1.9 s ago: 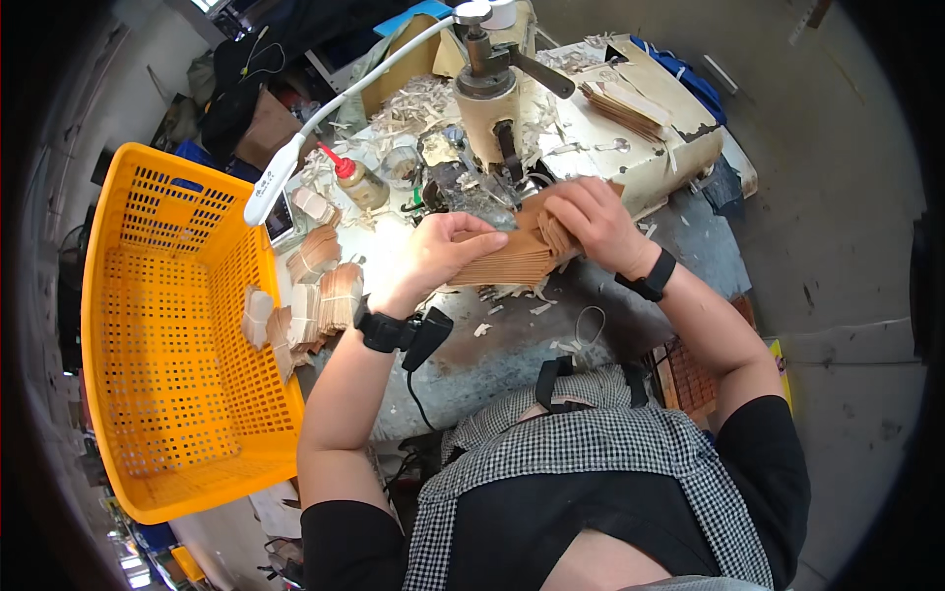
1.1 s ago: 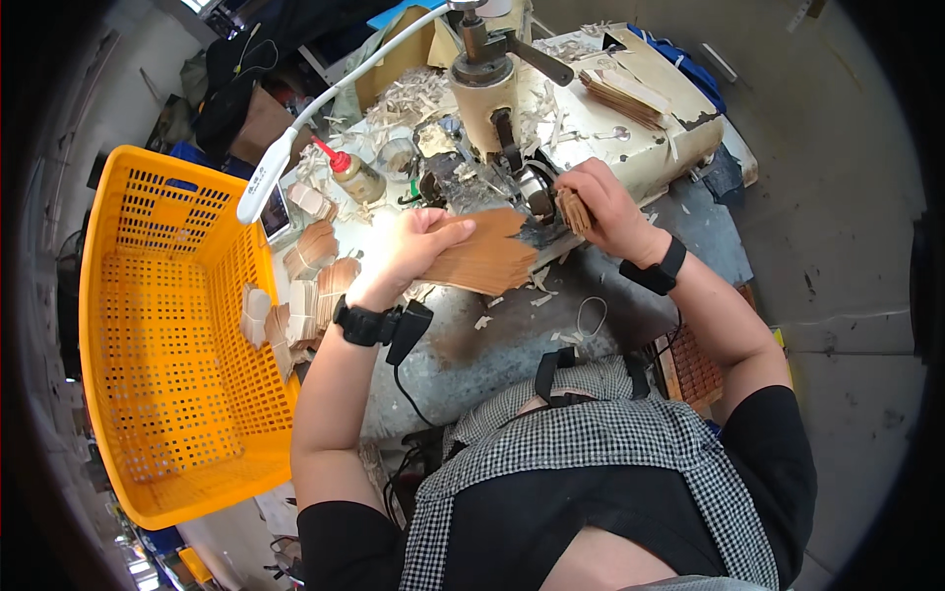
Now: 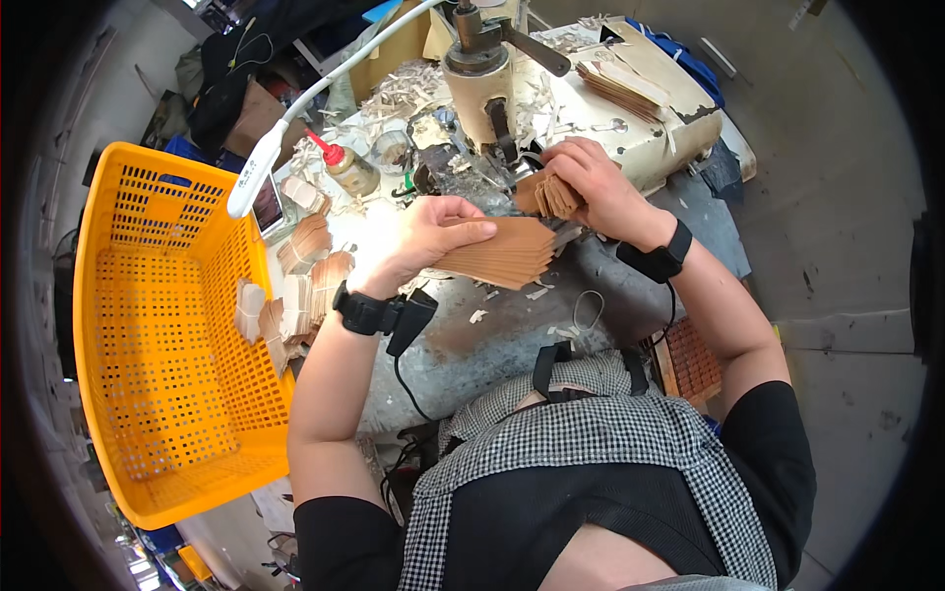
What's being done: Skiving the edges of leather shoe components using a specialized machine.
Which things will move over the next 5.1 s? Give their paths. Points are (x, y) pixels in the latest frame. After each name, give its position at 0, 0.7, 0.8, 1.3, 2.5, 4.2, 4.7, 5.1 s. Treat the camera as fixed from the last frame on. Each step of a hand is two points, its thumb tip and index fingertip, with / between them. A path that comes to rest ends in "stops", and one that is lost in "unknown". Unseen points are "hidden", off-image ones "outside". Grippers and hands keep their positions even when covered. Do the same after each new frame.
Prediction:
large stack of brown leather pieces: (502, 251) (498, 246) (500, 248) (490, 250) (491, 239) (638, 177) (632, 220) (609, 217)
left hand: (485, 222)/(476, 229) (490, 221)/(475, 225) (487, 226)/(476, 227) (480, 224)/(473, 227) (479, 216)/(472, 216) (567, 227)/(583, 224) (624, 208)/(639, 214) (601, 200)/(622, 212)
right hand: (559, 202)/(552, 172) (562, 215)/(550, 178) (564, 213)/(551, 176) (569, 212)/(557, 172) (576, 210)/(564, 173) (625, 177)/(598, 134) (645, 181)/(602, 167) (655, 215)/(654, 227)

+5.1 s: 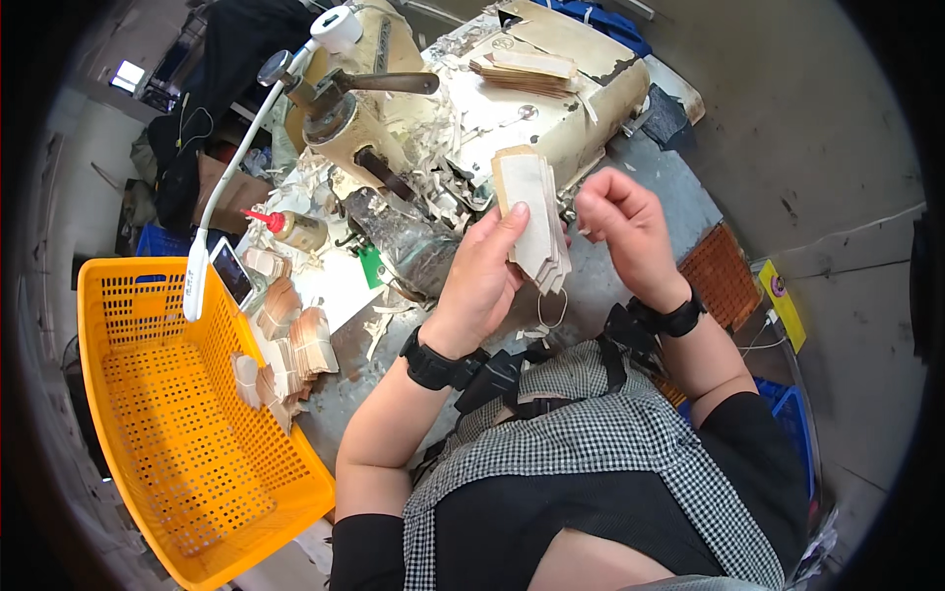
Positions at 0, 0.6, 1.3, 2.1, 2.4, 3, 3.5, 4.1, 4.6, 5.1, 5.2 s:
large stack of brown leather pieces: (532, 216) (596, 270) (570, 286) (483, 375) (487, 370) (474, 360) (423, 302) (428, 285) (436, 279) (449, 270) (442, 283)
left hand: (516, 203)/(548, 205) (579, 289)/(582, 258) (560, 300)/(557, 269) (465, 377)/(475, 355) (467, 375)/(479, 350) (452, 363)/(462, 340) (399, 291)/(402, 295) (409, 262)/(412, 262) (413, 258)/(415, 259) (423, 250)/(427, 253) (417, 257)/(422, 259)
right hand: (576, 202)/(580, 214) (592, 289)/(579, 247) (584, 303)/(570, 272) (460, 211)/(470, 200) (467, 135)/(466, 102) (455, 102)/(445, 74) (476, 160)/(471, 148) (485, 201)/(465, 183) (490, 200)/(477, 183) (470, 194)/(458, 176) (471, 200)/(462, 177)

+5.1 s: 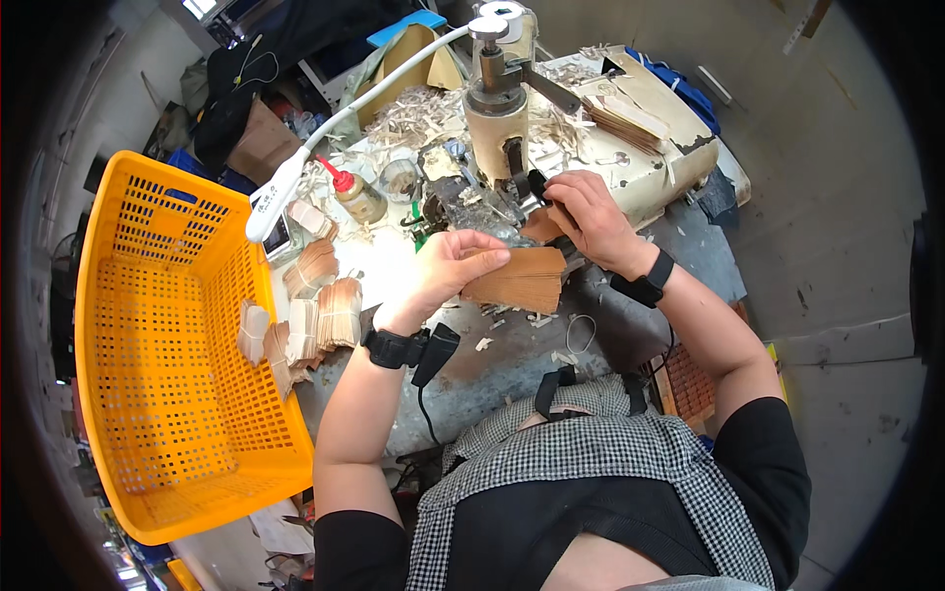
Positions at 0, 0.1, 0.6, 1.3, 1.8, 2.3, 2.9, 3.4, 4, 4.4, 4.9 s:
large stack of brown leather pieces: (517, 278) (510, 288) (510, 277) (480, 291) (488, 276) (497, 277) stops
small bunch of brown leather pieces: (549, 223) (553, 226) (556, 224) (585, 196) (582, 207) (565, 217) (575, 216) (574, 221) (572, 225) stops
left hand: (500, 252)/(499, 256) (494, 256)/(494, 260) (497, 255)/(494, 259) (467, 267)/(469, 265) (477, 248)/(478, 255) (487, 248)/(486, 254) stops
right hand: (553, 214)/(552, 194) (551, 220)/(553, 196) (545, 234)/(559, 202) (571, 200)/(572, 185) (555, 218)/(566, 199) (548, 225)/(565, 201) (545, 226)/(566, 200) (549, 224)/(565, 206) (548, 225)/(566, 208) stops

